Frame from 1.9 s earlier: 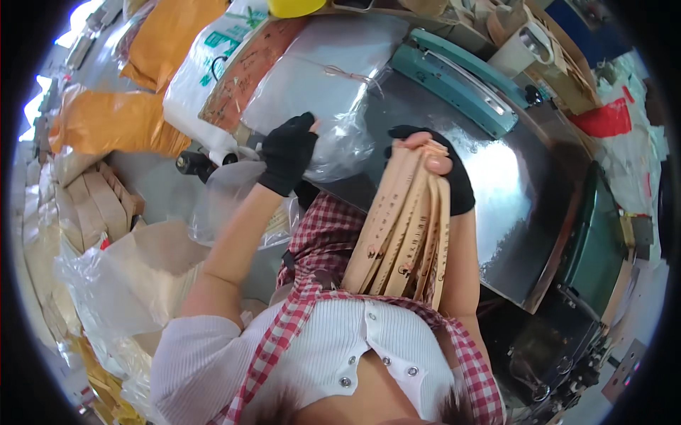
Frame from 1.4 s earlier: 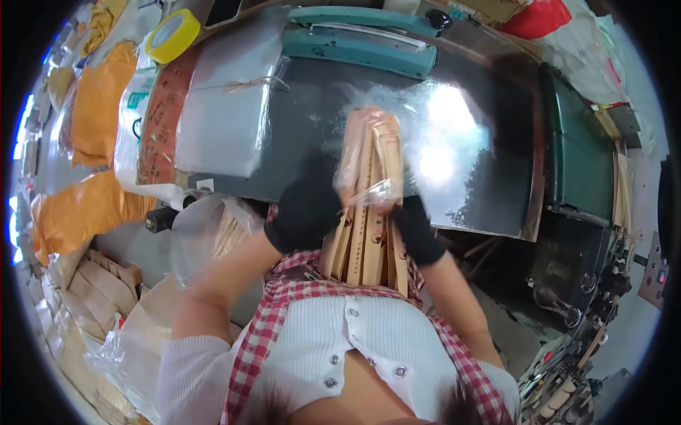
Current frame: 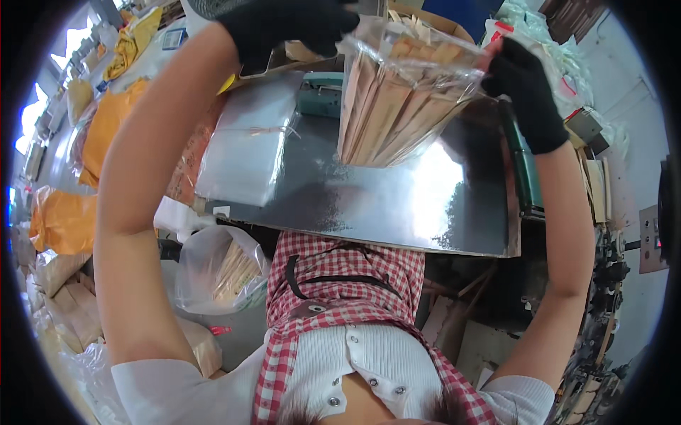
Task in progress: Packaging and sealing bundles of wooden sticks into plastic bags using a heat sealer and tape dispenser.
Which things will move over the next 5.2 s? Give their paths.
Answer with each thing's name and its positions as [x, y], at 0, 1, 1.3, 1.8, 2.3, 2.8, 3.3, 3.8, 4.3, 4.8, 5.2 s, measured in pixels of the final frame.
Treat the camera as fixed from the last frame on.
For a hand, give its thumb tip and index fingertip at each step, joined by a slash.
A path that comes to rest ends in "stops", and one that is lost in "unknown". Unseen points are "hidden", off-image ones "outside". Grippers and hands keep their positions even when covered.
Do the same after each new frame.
bundle of paper-wrapped wooden sticks: [396, 106] [386, 157] [361, 119] [357, 159] [342, 130] [345, 137] [327, 159] [193, 283] [228, 283] [231, 276] [233, 270]
small clear plastic bag: [402, 93] [385, 147] [358, 115] [360, 145] [342, 125] [345, 133] [329, 147] [188, 285] [228, 283] [231, 276] [233, 270]
teal heat sealer: [321, 96] [321, 96] [321, 96] [347, 87] [346, 97] [347, 95] [358, 98] stops
large translucent plastic sack: [221, 270] [221, 270] [221, 270] [221, 270] [221, 270] [221, 270] [221, 270] [230, 279] [234, 278] [232, 284] [232, 273]
left hand: [345, 22]/[337, 27] [355, 108]/[354, 112] [315, 221]/[316, 113] [361, 160]/[363, 152] [344, 132]/[348, 125] [303, 132]/[325, 142] [327, 160]/[312, 126] [188, 297]/[181, 298] [190, 302]/[180, 295] [271, 250]/[272, 237] [273, 215]/[275, 202]
right hand: [487, 69]/[478, 59] [384, 164]/[414, 74] [384, 144]/[401, 141] [395, 62]/[406, 61] [404, 93]/[409, 85] [397, 106]/[415, 89] [346, 165]/[353, 152] [229, 277]/[213, 257] [258, 272]/[251, 258] [256, 246]/[257, 248] [257, 240]/[259, 238]

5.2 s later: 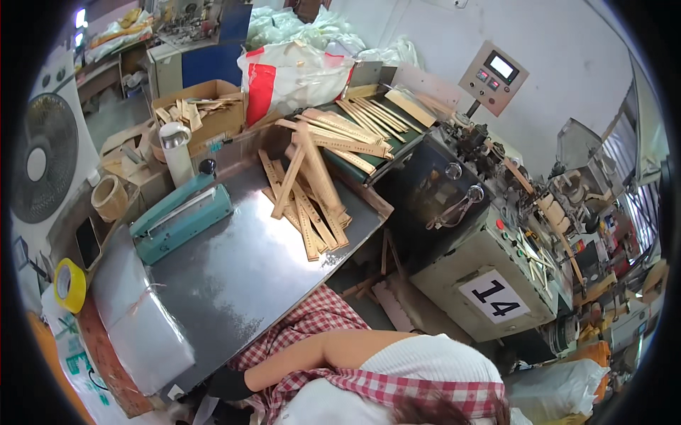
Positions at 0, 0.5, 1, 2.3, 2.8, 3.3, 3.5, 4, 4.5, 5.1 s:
small clear plastic bag: hidden hidden [161, 360] [156, 357] [156, 352] [144, 344] [140, 332] stops
left hand: [205, 369]/[196, 358] [191, 405]/[178, 405] [181, 381]/[171, 377] [133, 359]/[114, 359] [125, 350]/[115, 348] [141, 388]/[131, 390] [198, 344]/[175, 338] [235, 259]/[217, 241] [227, 246]/[209, 226] [225, 244]/[207, 221]
right hand: [217, 399]/[217, 397] [163, 326]/[167, 322] [151, 342]/[149, 335] [144, 333]/[146, 338] [135, 321]/[137, 322] [155, 307]/[150, 294] [235, 258]/[234, 251] [293, 286]/[287, 269] stops

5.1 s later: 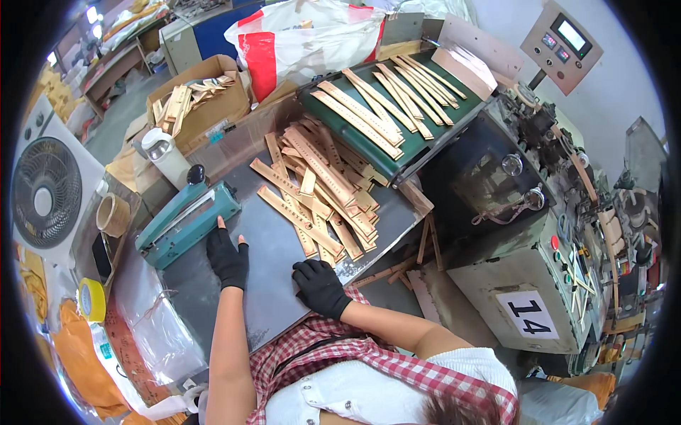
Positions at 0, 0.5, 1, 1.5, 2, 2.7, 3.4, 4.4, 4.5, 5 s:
bundle of paper-wrapped wooden sticks: [322, 191] [322, 191] [322, 191] [310, 204] [276, 288] [195, 280] [187, 235] [238, 311] [235, 316] [239, 325]
left hand: [238, 238]/[217, 217] [237, 240]/[214, 218] [248, 228]/[223, 216] [300, 183]/[274, 191] [259, 267]/[263, 258] [217, 309]/[154, 243] [201, 243]/[166, 194] [229, 287]/[192, 293] [233, 286]/[189, 294] [229, 294]/[189, 300]
right hand: [302, 292]/[296, 274] [390, 116]/[411, 95] [370, 123]/[385, 105] [312, 181]/[327, 164] [276, 290]/[276, 264] [242, 322]/[211, 212] [208, 280]/[190, 191] [253, 292]/[247, 284] [245, 302]/[238, 290] [173, 270]/[174, 261]

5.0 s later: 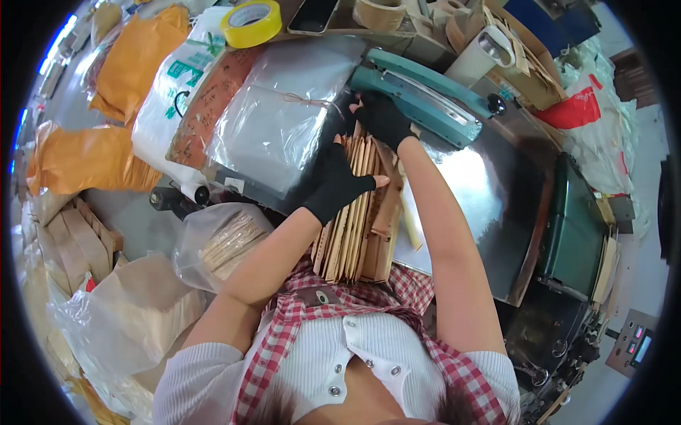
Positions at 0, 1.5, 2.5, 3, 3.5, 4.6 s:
bundle of paper-wrapped wooden sticks: [356, 207] [410, 161] [380, 241] [380, 232] [375, 228] [413, 207]
small clear plastic bag: [275, 125] [275, 125] [302, 134] [391, 204] [380, 224] [402, 182]
left hand: [381, 180]/[335, 134] [426, 206]/[424, 113] [384, 150]/[376, 148] [339, 250]/[337, 243] [325, 277]/[327, 263] [387, 239]/[384, 190]
right hand: [357, 102]/[361, 97] [387, 223]/[449, 136] [408, 184]/[389, 168] [409, 290]/[410, 272] [394, 292]/[406, 286] [456, 127]/[466, 118]

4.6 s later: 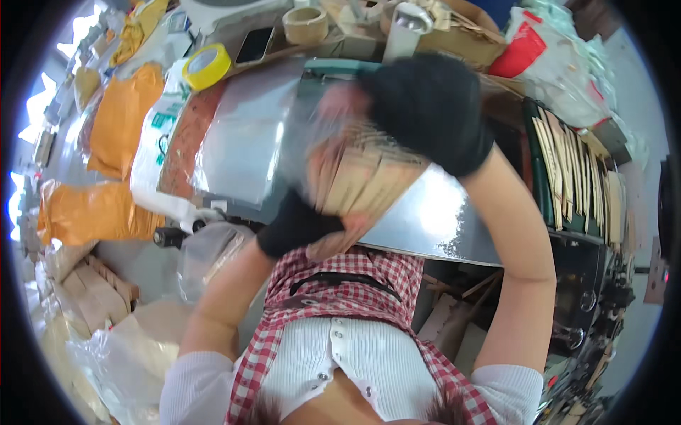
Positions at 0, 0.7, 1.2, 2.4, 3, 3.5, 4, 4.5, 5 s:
bundle of paper-wrapped wooden sticks: [360, 181] [376, 141] [376, 150] [218, 309] hidden hidden hidden hidden hidden
small clear plastic bag: [351, 165] [372, 104] [369, 112] [195, 301] hidden hidden hidden hidden hidden
teal heat sealer: [340, 76] [364, 87] [363, 90] [360, 96] stops
large translucent plastic sack: [213, 260] [213, 260] [213, 260] [260, 298] [235, 287] [213, 307] [221, 285] [219, 254] [227, 261]
orange and black handheld bag stitcher: [170, 237] [170, 237] [170, 237] [170, 237] [170, 237] [170, 237] [189, 246] [195, 240] [195, 240]
left hand: [352, 222]/[344, 179] [380, 132]/[381, 128] [363, 159]/[349, 160] [223, 322]/[215, 323] [231, 337]/[230, 334] [250, 296]/[239, 283] [264, 286]/[259, 283] [200, 274]/[194, 262] [222, 266]/[223, 261]
right hand: [367, 94]/[374, 84] [426, 90]/[426, 82] [417, 113]/[417, 89] [236, 301]/[226, 292] [284, 243]/[296, 233] [265, 282]/[267, 276] [195, 239]/[189, 231] [261, 246]/[257, 232] [240, 231]/[229, 229]

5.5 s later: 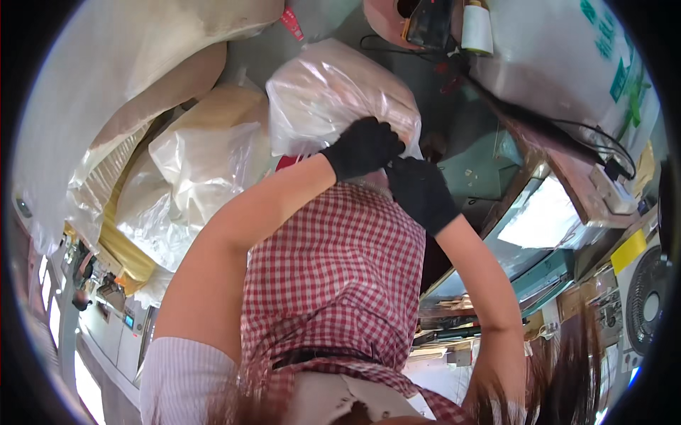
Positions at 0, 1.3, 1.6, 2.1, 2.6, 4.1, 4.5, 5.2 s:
large translucent plastic sack: [340, 104] [350, 121] [348, 122] [347, 120] [355, 120] [337, 85] [343, 87] [334, 95]
orange and black handheld bag stitcher: [436, 23] [448, 222] [455, 213] [443, 195] [435, 185] [337, 169] [387, 207] [444, 18]
left hand: [390, 153]/[394, 140] [395, 175]/[397, 174] [384, 180]/[399, 181] [387, 184]/[398, 171] [312, 146]/[326, 140] [333, 142]/[343, 138] [323, 161]/[316, 151] [247, 145]/[258, 152]
right hand: [392, 178]/[395, 171] [421, 253]/[433, 250] [426, 237]/[436, 232] [417, 230]/[426, 217] [405, 219]/[410, 209] [358, 232]/[356, 222] [394, 236]/[396, 217] [436, 49]/[441, 44]

